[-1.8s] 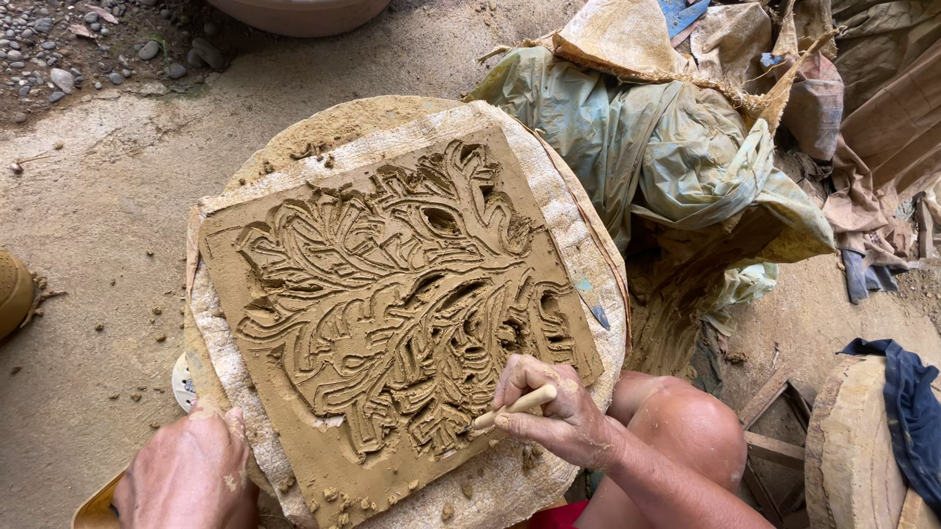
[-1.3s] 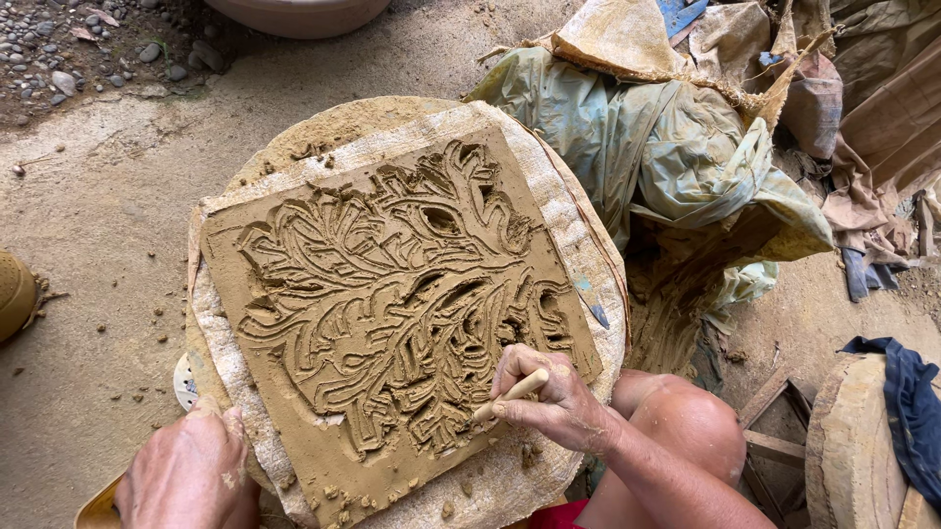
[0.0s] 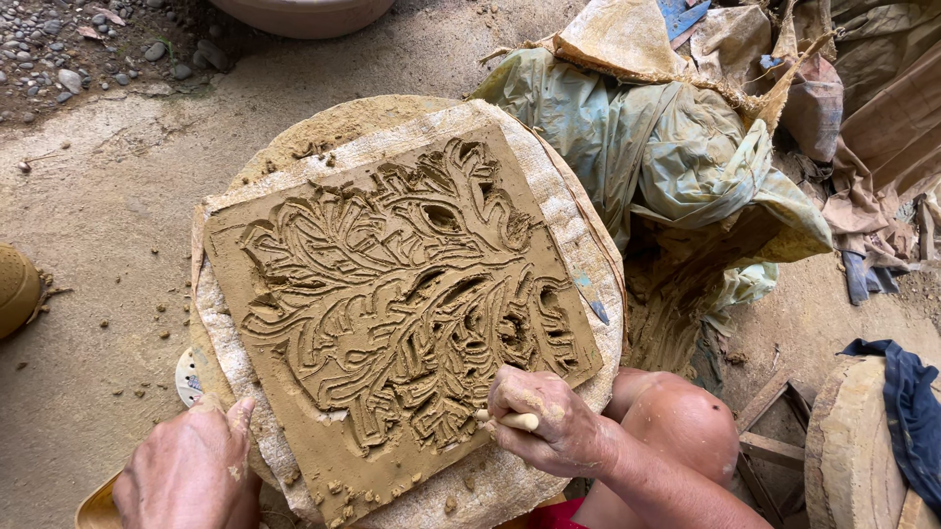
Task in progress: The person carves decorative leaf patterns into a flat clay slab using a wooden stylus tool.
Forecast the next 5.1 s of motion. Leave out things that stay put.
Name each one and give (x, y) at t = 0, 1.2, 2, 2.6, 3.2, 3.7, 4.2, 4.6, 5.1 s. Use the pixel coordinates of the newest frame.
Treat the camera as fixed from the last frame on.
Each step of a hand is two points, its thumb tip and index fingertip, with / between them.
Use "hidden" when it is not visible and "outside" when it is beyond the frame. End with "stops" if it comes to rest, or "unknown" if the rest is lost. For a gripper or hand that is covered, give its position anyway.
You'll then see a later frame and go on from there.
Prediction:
wooden carving stylus with wire tip: (510, 420) (531, 395) (531, 391) (572, 426) (536, 426) (535, 417) (570, 391) (570, 402) (546, 424)
wooden stylus with metal ferrule: hidden (320, 411) (236, 425) (341, 417) hidden hidden hidden hidden (341, 425)
carved clay slab on a cloth-covered turntable: (403, 317) (406, 307) (406, 307) (406, 307) (395, 304) stops
left hand: (249, 405)/(217, 441) (441, 409)/(441, 380) (376, 374)/(358, 375) (456, 411)/(457, 390) (212, 412)/(224, 418) (218, 411)/(224, 408) (222, 368)/(202, 375) (233, 373)/(207, 362) (461, 431)/(462, 404)
right hand: (492, 425)/(511, 421) (524, 415)/(527, 393) (521, 393)/(528, 396) (572, 435)/(576, 424) (525, 427)/(530, 427) (523, 419)/(528, 423) (560, 391)/(566, 389) (560, 402)/(563, 404) (546, 438)/(545, 420)

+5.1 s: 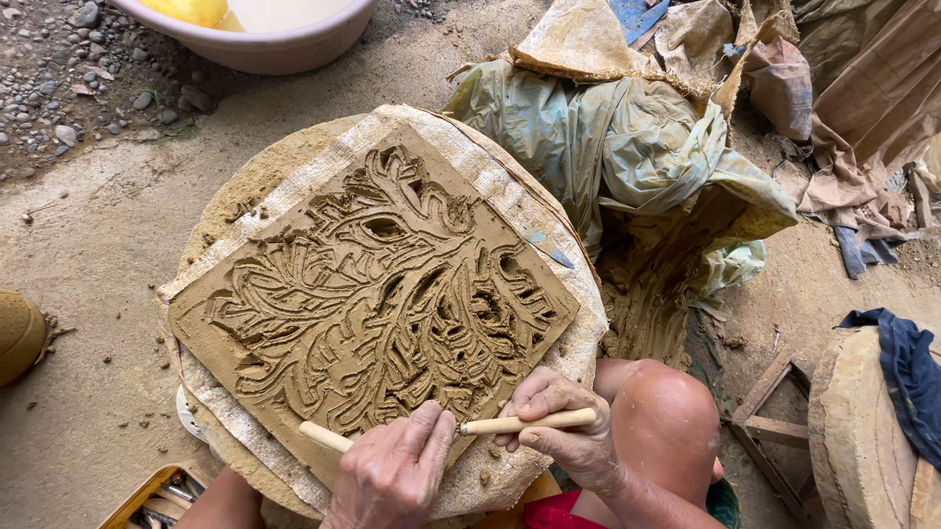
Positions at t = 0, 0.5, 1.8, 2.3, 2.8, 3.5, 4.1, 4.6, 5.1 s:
wooden carving stylus with wire tip: (526, 422) (536, 426) (495, 462) (515, 467) (527, 465) (499, 461) (498, 467) (491, 463) (487, 467)
wooden stylus with metal ferrule: (329, 438) (146, 504) hidden outside (266, 435) hidden hidden hidden hidden
left hand: (448, 436)/(445, 409) (294, 398)/(263, 410) (246, 452)/(250, 449) (262, 407)/(246, 424) (384, 404)/(377, 396) (293, 417)/(245, 428) (282, 402)/(263, 398) (285, 406)/(254, 389) (276, 404)/(243, 389)
right hand: (527, 435)/(524, 417) (529, 428)/(530, 422) (473, 462)/(478, 457) (496, 474)/(498, 471) (510, 474)/(510, 465) (486, 462)/(488, 458) (486, 467)/(487, 462) (474, 460)/(477, 455) (473, 464)/(478, 464)

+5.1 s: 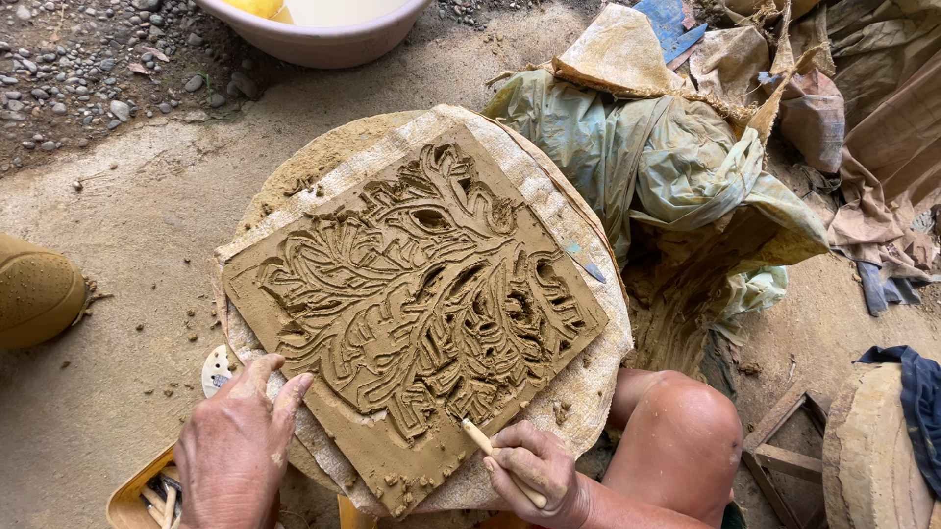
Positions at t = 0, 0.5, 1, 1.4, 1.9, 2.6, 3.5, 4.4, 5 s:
wooden carving stylus with wire tip: (504, 463) (524, 482) (567, 462) (542, 414) (528, 353) (581, 275) (501, 335) (498, 335) (491, 341)
wooden stylus with metal ferrule: hidden (320, 436) (260, 416) (160, 506) (166, 475) hidden (124, 497) hidden hidden
carved clay slab on a cloth-covered turntable: (415, 313) (415, 313) (415, 313) (417, 311) (410, 303) (384, 276) (382, 279) (393, 277) (393, 274)
left hand: (306, 383)/(275, 367) (444, 448)/(443, 415) (376, 389)/(378, 372) (254, 368)/(248, 401) (264, 355)/(253, 375) (235, 340)/(221, 352) (225, 375)/(221, 372) (218, 369)/(216, 353) (226, 362)/(225, 359)
right hand: (490, 460)/(496, 460) (501, 488)/(512, 481) (565, 475)/(557, 460) (536, 418)/(535, 406) (515, 361)/(513, 358) (563, 268)/(566, 267) (483, 334)/(487, 338) (479, 328)/(488, 335) (469, 340)/(486, 344)

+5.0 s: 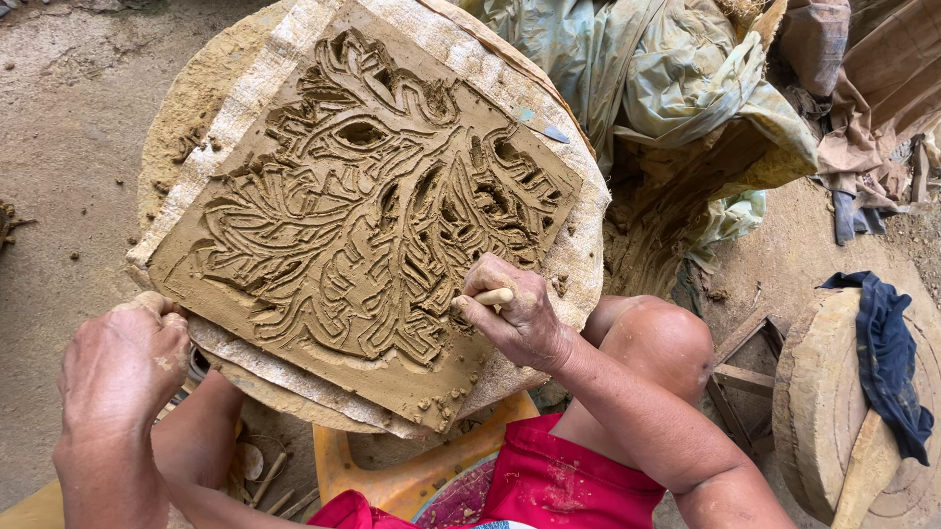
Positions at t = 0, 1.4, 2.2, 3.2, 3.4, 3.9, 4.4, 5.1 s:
wooden carving stylus with wire tip: (485, 298) (485, 335) (484, 346) (516, 312) (513, 308) (481, 335) (476, 331) (466, 343)
left hand: (173, 326)/(173, 321) (180, 333)/(189, 338) (196, 340)/(195, 347) (182, 335)/(193, 333) (183, 335)/(193, 315) (191, 330)/(196, 322) (192, 330)/(194, 309) (202, 332)/(194, 317)
right hand: (461, 298)/(480, 303) (470, 335)/(469, 328) (468, 347)/(471, 342) (499, 330)/(504, 320) (490, 329)/(497, 314) (459, 338)/(472, 337) (459, 334)/(466, 330) (449, 348)/(456, 340)

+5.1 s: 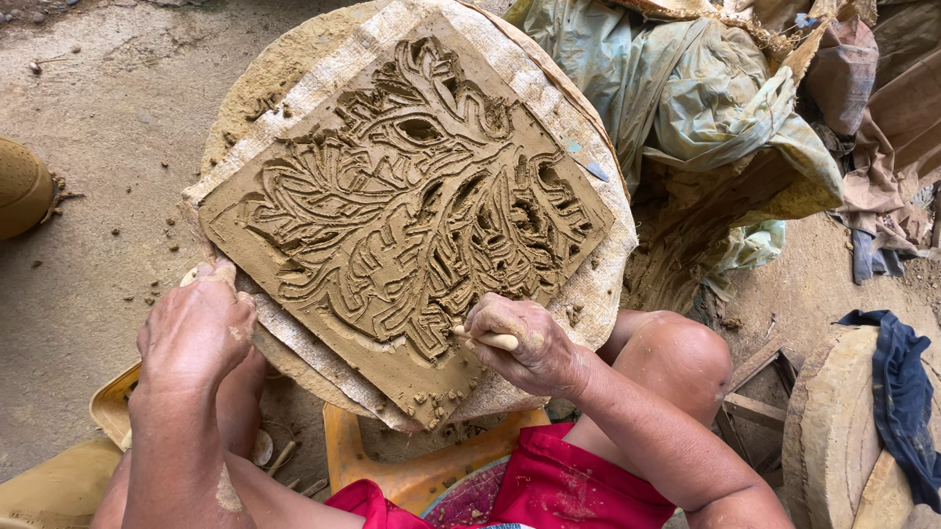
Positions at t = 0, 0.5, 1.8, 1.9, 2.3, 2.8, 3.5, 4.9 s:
wooden carving stylus with wire tip: (488, 338) (500, 342) (498, 329) (501, 329) (522, 335) (511, 356) (501, 367) hidden
carved clay slab on a cloth-covered turntable: (407, 222) (409, 222) (421, 239) stops
left hand: (235, 309)/(228, 294) (235, 307)/(224, 286) (431, 319)/(427, 285) (427, 310)/(432, 282) (404, 309)/(421, 285) (198, 265)/(174, 243) (241, 290)/(225, 302) (416, 308)/(404, 282)
right hand: (472, 342)/(480, 334) (481, 343)/(490, 345) (473, 348)/(480, 324) (476, 352)/(482, 328) (508, 357)/(511, 334) (490, 351)/(498, 350) (482, 361)/(491, 363) (487, 344)/(514, 316)

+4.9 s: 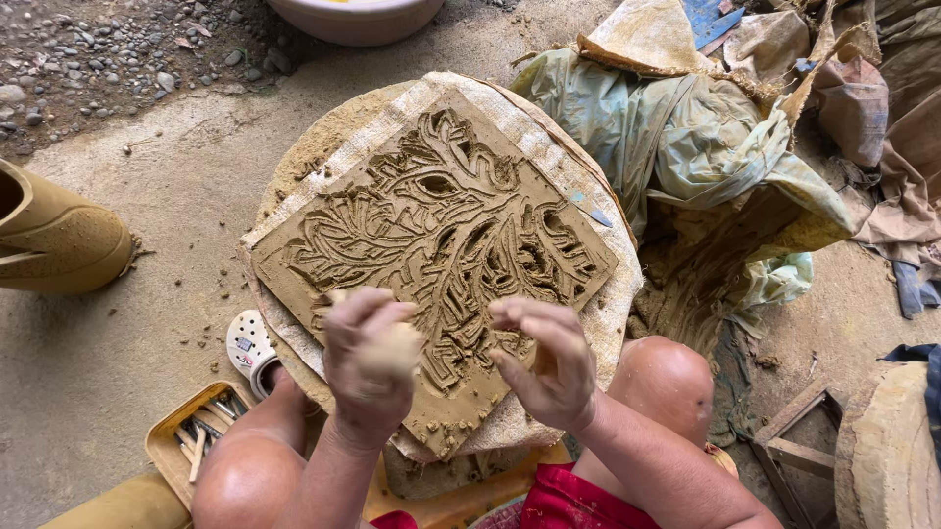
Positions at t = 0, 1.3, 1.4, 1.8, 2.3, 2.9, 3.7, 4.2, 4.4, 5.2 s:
wooden carving stylus with wire tip: hidden (263, 309) (265, 307) (269, 309) (462, 382) (311, 335) (294, 316) (300, 312) (303, 314) (440, 358)
wooden stylus with metal ferrule: hidden (541, 311) (543, 309) (538, 311) (529, 325) (548, 316) (530, 317) (532, 313) (532, 308) (506, 321)
left hand: (418, 328)/(409, 306) (263, 339)/(256, 352) (266, 340)/(257, 355) (272, 341)/(254, 355) (452, 352)/(442, 326) (302, 328)/(288, 338) (284, 349)/(260, 318) (278, 358)/(263, 330) (281, 354)/(264, 332) (434, 341)/(419, 315)
right hand: (484, 359)/(504, 332) (506, 337)/(486, 340) (507, 335)/(487, 338) (505, 340)/(490, 341) (481, 338)/(479, 331) (512, 322)/(501, 328) (501, 341)/(491, 339) (504, 332)/(492, 343) (502, 335)/(490, 346) (472, 330)/(474, 322)

